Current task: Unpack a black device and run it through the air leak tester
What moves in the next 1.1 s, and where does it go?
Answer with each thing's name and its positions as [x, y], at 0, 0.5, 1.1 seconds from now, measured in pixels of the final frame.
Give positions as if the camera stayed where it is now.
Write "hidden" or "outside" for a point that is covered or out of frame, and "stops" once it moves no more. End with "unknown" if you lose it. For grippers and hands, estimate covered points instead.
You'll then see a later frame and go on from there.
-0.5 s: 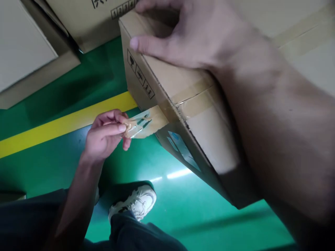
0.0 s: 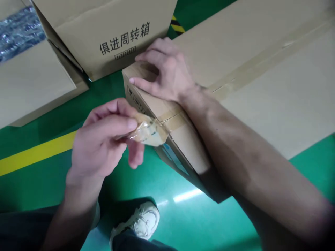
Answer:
strip of brown packing tape: [160, 121] [191, 94] [201, 102]

